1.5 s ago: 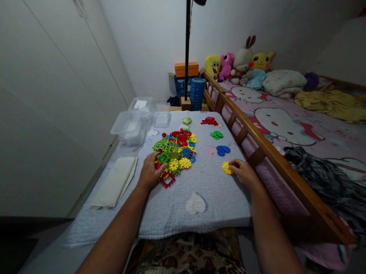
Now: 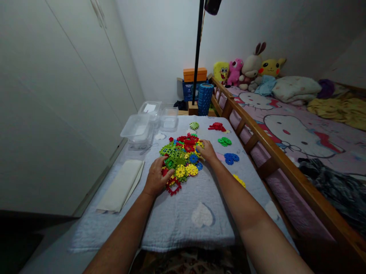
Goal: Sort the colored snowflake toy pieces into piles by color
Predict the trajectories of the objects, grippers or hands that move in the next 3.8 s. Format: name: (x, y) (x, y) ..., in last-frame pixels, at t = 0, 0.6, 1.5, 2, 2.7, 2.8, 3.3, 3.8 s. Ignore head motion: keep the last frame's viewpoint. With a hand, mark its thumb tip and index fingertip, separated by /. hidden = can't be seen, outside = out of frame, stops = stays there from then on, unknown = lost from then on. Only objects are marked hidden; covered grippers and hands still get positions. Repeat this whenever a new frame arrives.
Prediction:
right hand: (197, 146)/(197, 142) (184, 138)/(188, 134) unknown

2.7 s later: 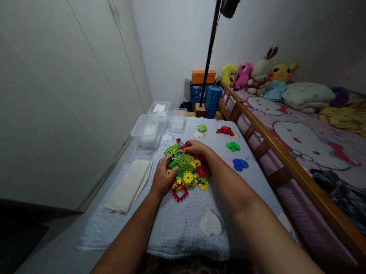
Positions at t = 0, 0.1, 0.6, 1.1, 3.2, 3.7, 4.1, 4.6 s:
small red toy piece: hidden hidden hidden (208, 154) (230, 134) (228, 132) hidden hidden
left hand: (176, 167)/(173, 158) (177, 167)/(173, 158) (176, 167)/(173, 158) (177, 168)/(173, 159) (173, 156)/(173, 153) unknown
right hand: (183, 150)/(184, 148) (185, 152)/(185, 150) (188, 154)/(185, 153) (209, 155)/(208, 154) (228, 127)/(230, 128) (229, 133)/(231, 131) (216, 144)/(215, 142) (208, 163)/(210, 163)

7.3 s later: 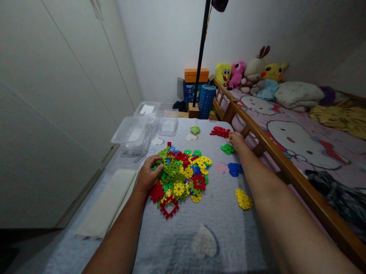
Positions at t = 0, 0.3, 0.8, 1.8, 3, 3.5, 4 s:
thin red toy piece: (195, 158) (195, 158) (197, 157) (219, 136) (217, 133) hidden hidden
right hand: (228, 136)/(228, 134) (220, 140)/(219, 138) (200, 159)/(194, 155) (213, 132)/(216, 135) (212, 137)/(212, 135) (205, 164)/(206, 164) (200, 184)/(201, 177)

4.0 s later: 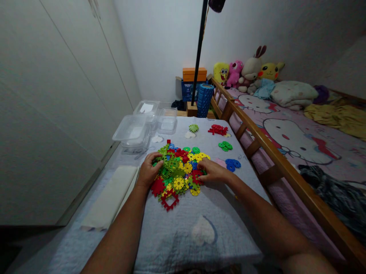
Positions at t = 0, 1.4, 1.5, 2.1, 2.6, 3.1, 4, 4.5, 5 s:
red square gear piece: (197, 177) (219, 136) (219, 136) (219, 132) hidden hidden hidden hidden hidden
red snowflake piece: hidden (184, 155) (184, 155) (184, 155) (184, 155) (184, 152) (212, 135) (214, 134) (216, 133)
right hand: (199, 179)/(200, 172) (217, 131)/(220, 131) (216, 130)/(219, 130) (219, 134)/(222, 131) (210, 137)/(211, 134) (185, 153)/(181, 151) (211, 136)/(211, 138) unknown

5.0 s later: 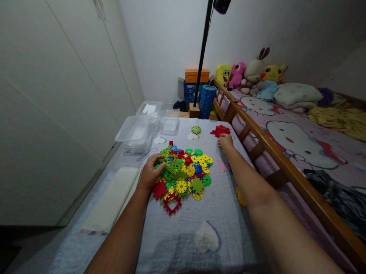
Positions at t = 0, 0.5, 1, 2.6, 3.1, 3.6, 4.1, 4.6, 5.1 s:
red snowflake piece: (187, 156) (187, 156) (187, 155) (224, 134) (222, 134) hidden hidden hidden hidden
red snowflake piece: hidden hidden hidden (188, 161) (188, 161) (188, 161) (190, 157) (218, 141) (225, 136)
right hand: (216, 137)/(216, 135) (193, 154)/(191, 154) (192, 157)/(188, 158) (221, 131)/(221, 130) (223, 134)/(225, 131) (194, 155)/(193, 154) (193, 160)/(189, 160) (216, 145)/(215, 141) (225, 140)/(223, 139)

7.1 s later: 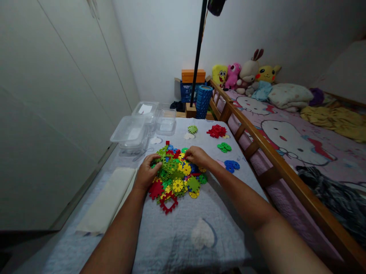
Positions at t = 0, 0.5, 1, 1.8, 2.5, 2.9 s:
small red toy piece: (185, 157) (187, 157) (199, 146) (221, 137) stops
right hand: (188, 158)/(186, 159) (187, 160)/(185, 158) (199, 149)/(196, 148) (222, 139)/(221, 138) (221, 142)/(219, 137) (207, 147)/(204, 144)

